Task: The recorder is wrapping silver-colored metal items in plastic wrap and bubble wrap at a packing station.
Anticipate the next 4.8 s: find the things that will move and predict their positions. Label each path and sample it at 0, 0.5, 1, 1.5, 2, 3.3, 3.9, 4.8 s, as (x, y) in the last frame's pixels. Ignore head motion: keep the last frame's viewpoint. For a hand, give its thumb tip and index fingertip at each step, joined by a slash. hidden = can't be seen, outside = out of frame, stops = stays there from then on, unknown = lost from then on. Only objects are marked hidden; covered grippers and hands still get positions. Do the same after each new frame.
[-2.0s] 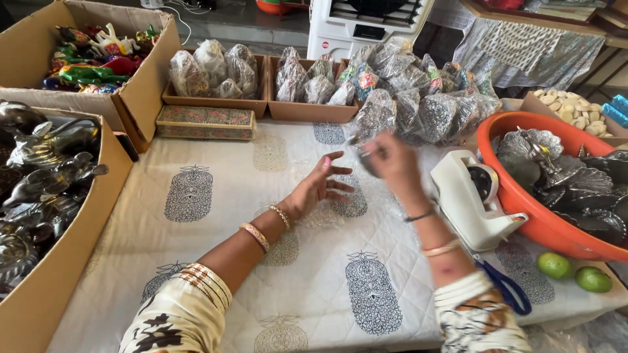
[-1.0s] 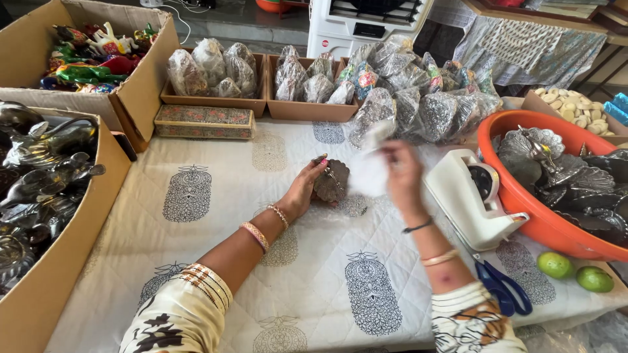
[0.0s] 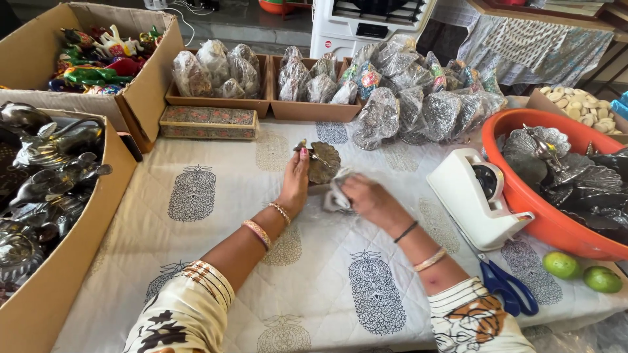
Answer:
small scalloped silver metal dish ornament: (321, 164) (348, 212) (365, 215) (337, 184) (338, 181) (341, 176) (353, 165) (339, 173)
white wiping cloth: (339, 191) (343, 183) (359, 184) (354, 189) hidden (427, 183) stops
clear plastic wrap sheet: (339, 204) (339, 204) (339, 204) (339, 204) (339, 204) (335, 193) stops
left hand: (307, 152)/(314, 152) (349, 198)/(353, 191) (358, 206)/(365, 196) (337, 171)/(342, 167) (331, 163)/(337, 159) (312, 206)/(312, 153) (315, 181)/(322, 161) (313, 168)/(317, 141)
right hand: (348, 194)/(340, 187) (347, 177)/(350, 176) (363, 168)/(371, 175) (357, 172)/(360, 168) (398, 159)/(410, 143) (361, 186)/(364, 182) (368, 180)/(374, 177) (357, 187)/(362, 182)

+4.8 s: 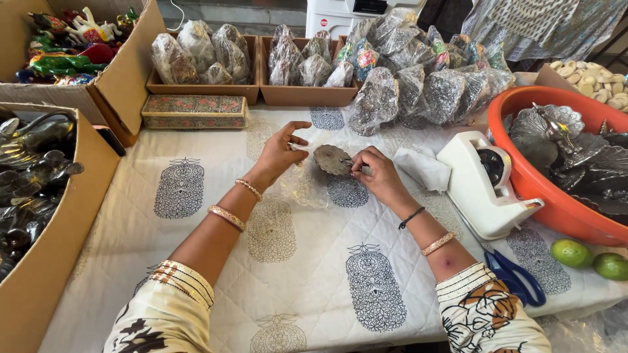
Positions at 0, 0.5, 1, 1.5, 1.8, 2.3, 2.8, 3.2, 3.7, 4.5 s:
small scalloped silver metal dish ornament: (334, 160) (336, 162) (337, 162) (341, 165) (343, 165) (338, 172) (333, 171) (334, 169) (335, 175) (341, 183)
clear plastic wrap sheet: (324, 178) (323, 167) (322, 170) (335, 165) (340, 163) (336, 167) (330, 174) (332, 169) (333, 178) (337, 187)
left hand: (307, 155)/(311, 126) (299, 149)/(303, 125) (294, 147)/(307, 136) (330, 157)/(330, 128) (344, 174)/(342, 135) (323, 156)/(330, 144) (322, 153)/(309, 134) (333, 140)/(326, 134) (331, 161)/(335, 150) (337, 172)/(341, 162)
right hand: (352, 175)/(357, 168) (357, 174)/(362, 168) (358, 174)/(362, 169) (359, 176)/(360, 169) (356, 176)/(353, 155) (354, 177)/(343, 157) (353, 179)/(342, 161) (346, 172)/(343, 161) (351, 170)/(350, 161) (359, 169)/(362, 167)

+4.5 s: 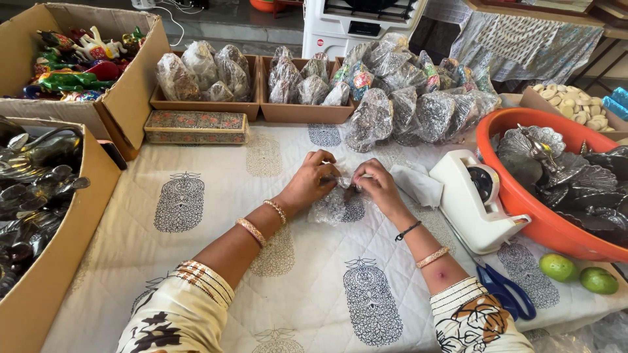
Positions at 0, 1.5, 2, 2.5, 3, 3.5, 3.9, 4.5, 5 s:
small scalloped silver metal dish ornament: (338, 195) (340, 186) (335, 192) (332, 187) (327, 175) (326, 174) (325, 171) (331, 175) (333, 177)
clear plastic wrap sheet: (334, 199) (335, 198) (331, 200) (333, 194) (335, 171) (330, 176) (329, 171) (331, 172) (333, 177)
left hand: (334, 185)/(337, 174) (332, 185)/(339, 157) (338, 178)/(340, 168) (329, 170)/(328, 165) (315, 160)/(314, 158) (311, 159)/(310, 156) (313, 160)/(310, 158) (329, 181)/(325, 162) (327, 198)/(332, 163)
right hand: (355, 181)/(358, 179) (345, 179)/(345, 167) (349, 179)/(347, 173) (335, 196)/(347, 183) (319, 211)/(318, 190) (334, 202)/(345, 182) (336, 191)/(331, 184) (337, 181)/(338, 174) (338, 175)/(345, 163)

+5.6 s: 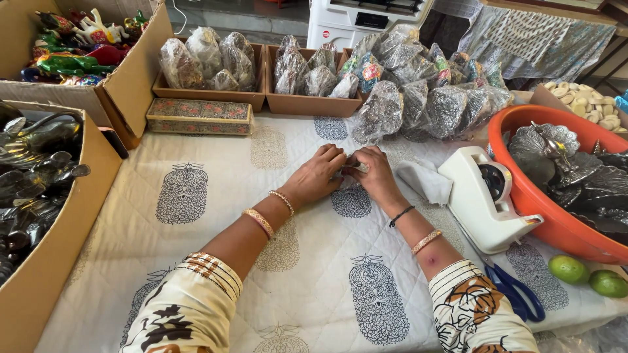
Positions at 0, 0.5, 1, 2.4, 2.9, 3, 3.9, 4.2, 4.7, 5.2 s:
small scalloped silver metal dish ornament: (345, 169) (344, 171) (345, 175) (337, 164) (327, 163) (328, 164) (339, 175) (339, 176) (351, 176) (353, 177)
clear plastic wrap sheet: (346, 169) (344, 172) (345, 175) (347, 165) (331, 165) (331, 166) (341, 175) (344, 174) (351, 176) (352, 179)
left hand: (342, 181)/(345, 164) (338, 181)/(343, 159) (337, 180)/(342, 159) (337, 179)/(334, 160) (322, 166)/(320, 158) (322, 167)/(320, 158) (341, 187)/(337, 168) (340, 180)/(340, 166) (341, 181)/(343, 165) (345, 188)/(346, 169)
right hand: (346, 171)/(351, 165) (354, 192)/(354, 172) (350, 175)/(351, 169) (364, 178)/(366, 161) (346, 184)/(347, 173) (347, 181)/(347, 176) (343, 175)/(347, 164) (348, 167)/(351, 156) (358, 170)/(362, 164) (357, 175)/(361, 170)

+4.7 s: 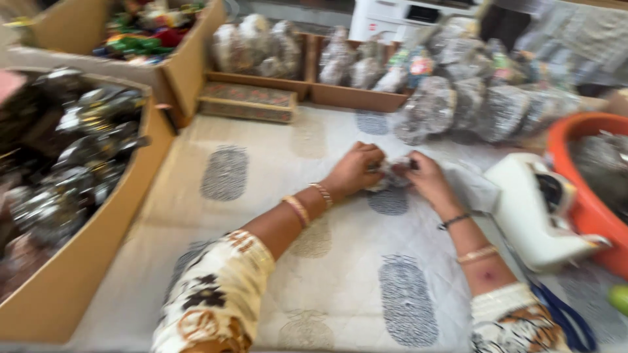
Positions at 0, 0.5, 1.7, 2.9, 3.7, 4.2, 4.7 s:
small scalloped silver metal dish ornament: (391, 174) (393, 176) (392, 173) (380, 178) (383, 180) (384, 183) (386, 186)
left hand: (381, 177)/(384, 162) (383, 186)/(386, 167) (378, 182)/(381, 160) (370, 183)/(367, 171) (371, 185)/(370, 173) stops
right hand: (399, 169)/(403, 164) (397, 174)/(401, 169) (400, 173)/(408, 169) (408, 172)/(412, 167) (411, 179)/(401, 171) (404, 173)/(402, 165) (402, 171)/(394, 168)

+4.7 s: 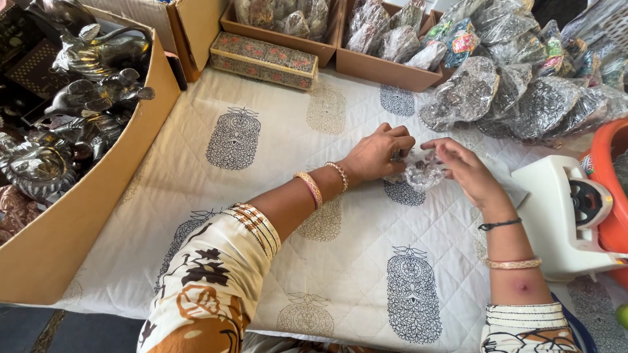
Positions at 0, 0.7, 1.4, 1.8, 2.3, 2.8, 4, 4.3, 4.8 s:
small scalloped silver metal dish ornament: (415, 169) (414, 163) (415, 159) (406, 164) (417, 159) (405, 166) (408, 161) stops
clear plastic wrap sheet: (421, 171) (417, 163) (420, 157) (412, 159) (422, 157) (408, 165) (412, 161) stops
right hand: (434, 155)/(425, 150) (420, 161)/(425, 155) (421, 160)/(425, 149) (420, 151)/(422, 147) (420, 159)/(427, 148) (406, 168)/(415, 150) (413, 161)/(419, 153) stops

